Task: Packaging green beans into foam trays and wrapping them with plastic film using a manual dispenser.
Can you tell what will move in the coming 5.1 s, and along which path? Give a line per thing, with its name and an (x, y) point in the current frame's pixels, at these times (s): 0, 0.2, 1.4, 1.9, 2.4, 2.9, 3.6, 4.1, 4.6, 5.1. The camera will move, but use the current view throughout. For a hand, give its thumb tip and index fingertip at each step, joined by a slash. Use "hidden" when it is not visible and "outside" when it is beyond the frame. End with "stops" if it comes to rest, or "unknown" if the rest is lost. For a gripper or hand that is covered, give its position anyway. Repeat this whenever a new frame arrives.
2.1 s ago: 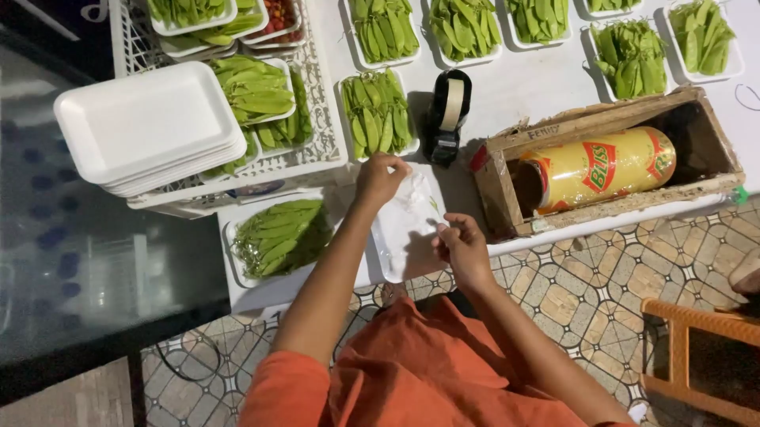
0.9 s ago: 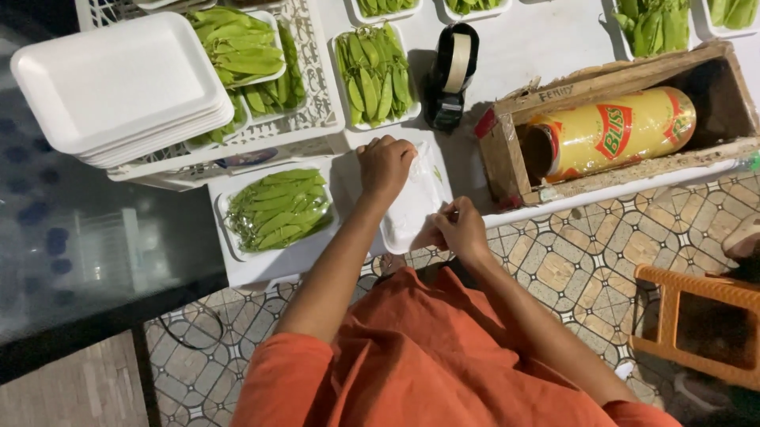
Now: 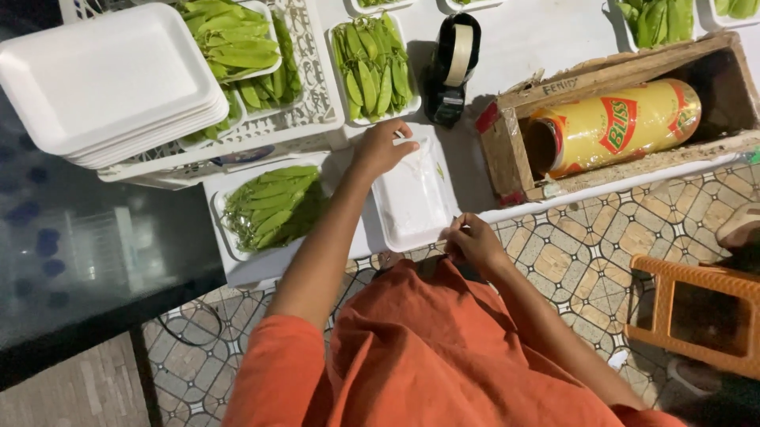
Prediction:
left hand: (416, 146)/(411, 136) (411, 140)/(409, 138) (411, 137)/(397, 139) (400, 129)/(404, 130) (428, 108)/(437, 101) (448, 113)/(442, 105) (465, 107)/(463, 116) (457, 111)/(460, 113) (448, 112)/(453, 108) (401, 145)/(403, 135)
right hand: (443, 229)/(451, 232) (447, 213)/(454, 210) (470, 215)/(470, 194) (471, 164)/(471, 153) (445, 84)/(441, 91) (456, 169)/(446, 174) (451, 187)/(441, 191) (454, 187)/(444, 191) (452, 192)/(441, 195) (445, 215)/(444, 208)

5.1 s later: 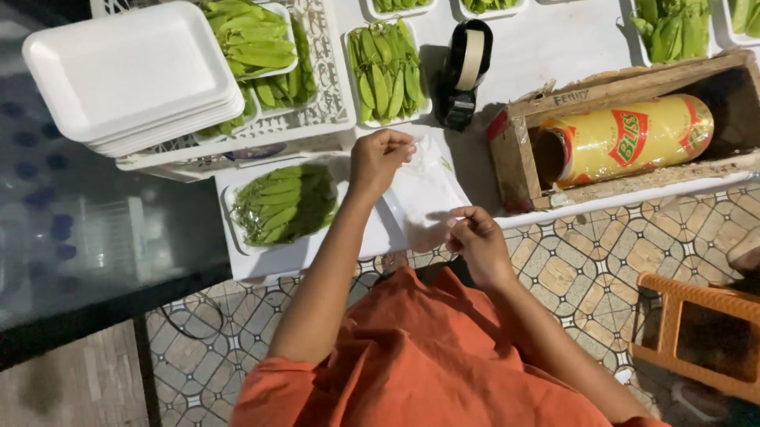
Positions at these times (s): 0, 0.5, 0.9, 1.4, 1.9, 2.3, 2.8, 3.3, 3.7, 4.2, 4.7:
left hand: (411, 149)/(414, 140) (388, 167)/(388, 160) (399, 165)/(397, 157) (398, 166)/(396, 160) (400, 169)/(392, 150) (395, 161)/(392, 150) (397, 151)/(392, 147) (397, 160)/(388, 149) (400, 158)/(389, 149) (389, 163)/(380, 158) (375, 186)/(366, 183)
right hand: (451, 221)/(450, 213) (432, 237)/(442, 233) (445, 228)/(456, 227) (444, 230)/(457, 229) (443, 232)/(454, 234) (447, 234)/(457, 241) (390, 213)/(401, 176) (398, 245)/(421, 195) (459, 262)/(477, 231) (475, 206)/(479, 191) (471, 170)/(474, 158)

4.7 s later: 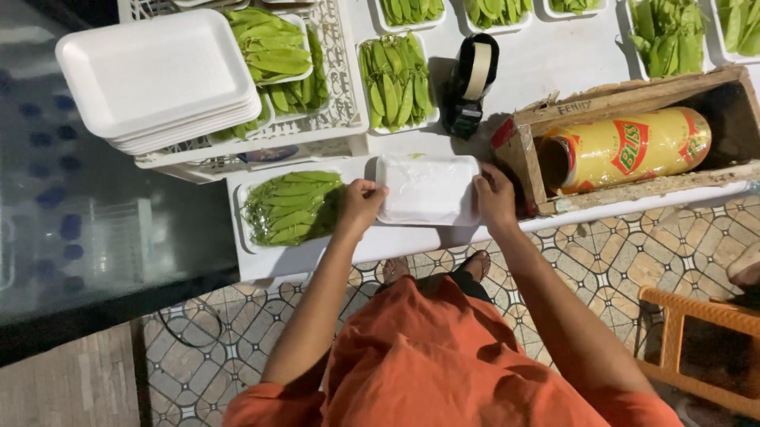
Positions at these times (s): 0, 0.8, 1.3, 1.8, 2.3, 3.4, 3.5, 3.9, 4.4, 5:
left hand: (385, 191)/(375, 188) (452, 126)/(457, 113) (465, 131)/(460, 121) (451, 125)/(447, 123) (474, 126)/(477, 132) (471, 140)/(481, 124) (455, 162)/(464, 140) (420, 211)/(423, 198) (440, 186)/(442, 183) (440, 180)/(442, 175)
right hand: (478, 177)/(480, 166) (463, 104)/(464, 109) (477, 147)/(473, 150) (467, 183)/(458, 185) (467, 181)/(457, 183) (468, 198)/(459, 192) (464, 214)/(461, 201) (428, 247)/(432, 244) (436, 228)/(449, 231) (436, 218)/(447, 223)

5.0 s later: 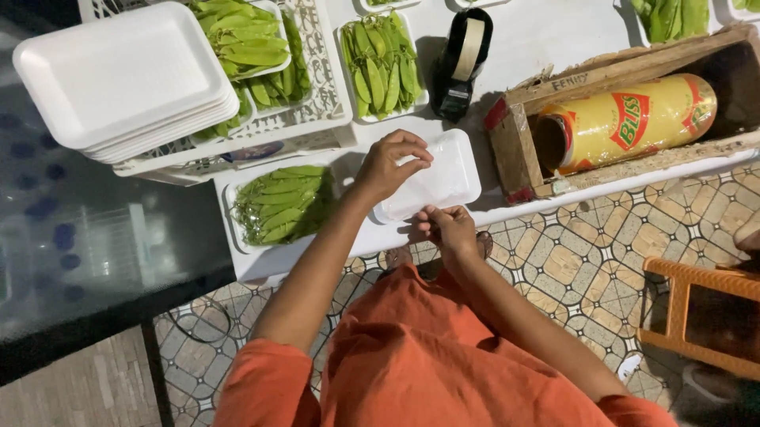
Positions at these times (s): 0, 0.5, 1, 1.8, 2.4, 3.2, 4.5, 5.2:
left hand: (428, 166)/(429, 161) (419, 150)/(420, 145) (416, 148)/(418, 141) (419, 133)/(415, 134) (418, 136)/(421, 133) (394, 159)/(390, 140) (381, 186)/(363, 180) (382, 187)/(360, 176)
right hand: (427, 205)/(439, 209) (431, 205)/(437, 213) (431, 204)/(437, 214) (430, 205)/(436, 214) (436, 207)/(436, 209) (448, 209)/(443, 214) (421, 232)/(416, 221) (456, 129)/(458, 121)

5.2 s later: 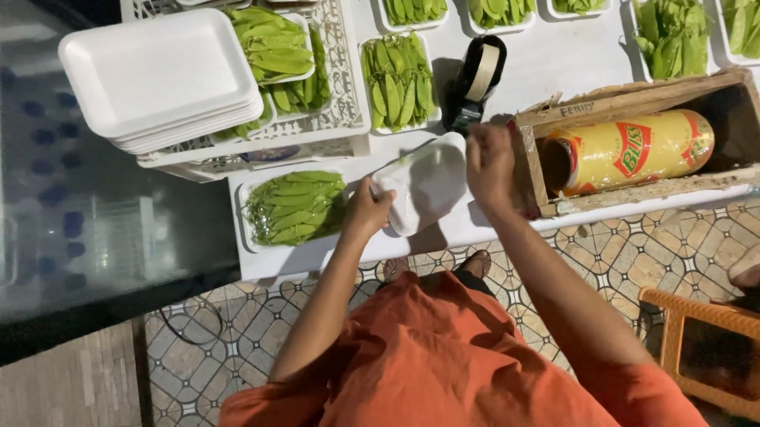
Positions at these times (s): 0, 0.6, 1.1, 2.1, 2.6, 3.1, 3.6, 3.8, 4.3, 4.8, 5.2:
left hand: (393, 193)/(371, 182) (464, 120)/(458, 107) (466, 116)/(460, 109) (423, 149)/(424, 133) (405, 217)/(408, 207) (407, 232)/(405, 227) (412, 226)/(409, 222) (410, 225)/(407, 216) (399, 200)/(403, 198) (394, 203)/(399, 204) (396, 225)/(402, 208)
right hand: (468, 142)/(471, 135) (467, 104)/(467, 109) (476, 118)/(467, 127) (482, 146)/(485, 148) (489, 177)/(484, 183) (440, 239)/(443, 235) (437, 239)/(443, 232) (428, 232)/(427, 228) (409, 231)/(402, 232) (405, 220)/(404, 214) (408, 214)/(410, 212)

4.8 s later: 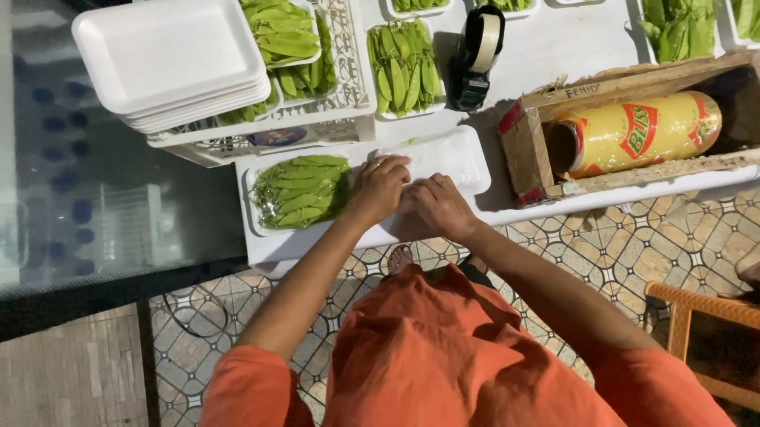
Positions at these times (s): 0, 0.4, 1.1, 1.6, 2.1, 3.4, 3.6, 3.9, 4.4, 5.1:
left hand: (400, 181)/(406, 182) (403, 204)/(409, 186) (408, 189)/(407, 178) (397, 193)/(405, 185) (395, 184)/(402, 180) (403, 195)/(405, 161) (410, 198)/(405, 161) (408, 201)/(402, 166) (395, 192)/(399, 173) (408, 200)/(410, 167)
right hand: (411, 197)/(411, 192) (415, 193)/(416, 190) (430, 161)/(426, 168) (411, 202)/(427, 201) (412, 203)/(416, 198) (409, 186)/(421, 181) (406, 183)/(419, 177) (410, 177)/(423, 179) (420, 164)/(436, 162) (457, 131)/(471, 113)

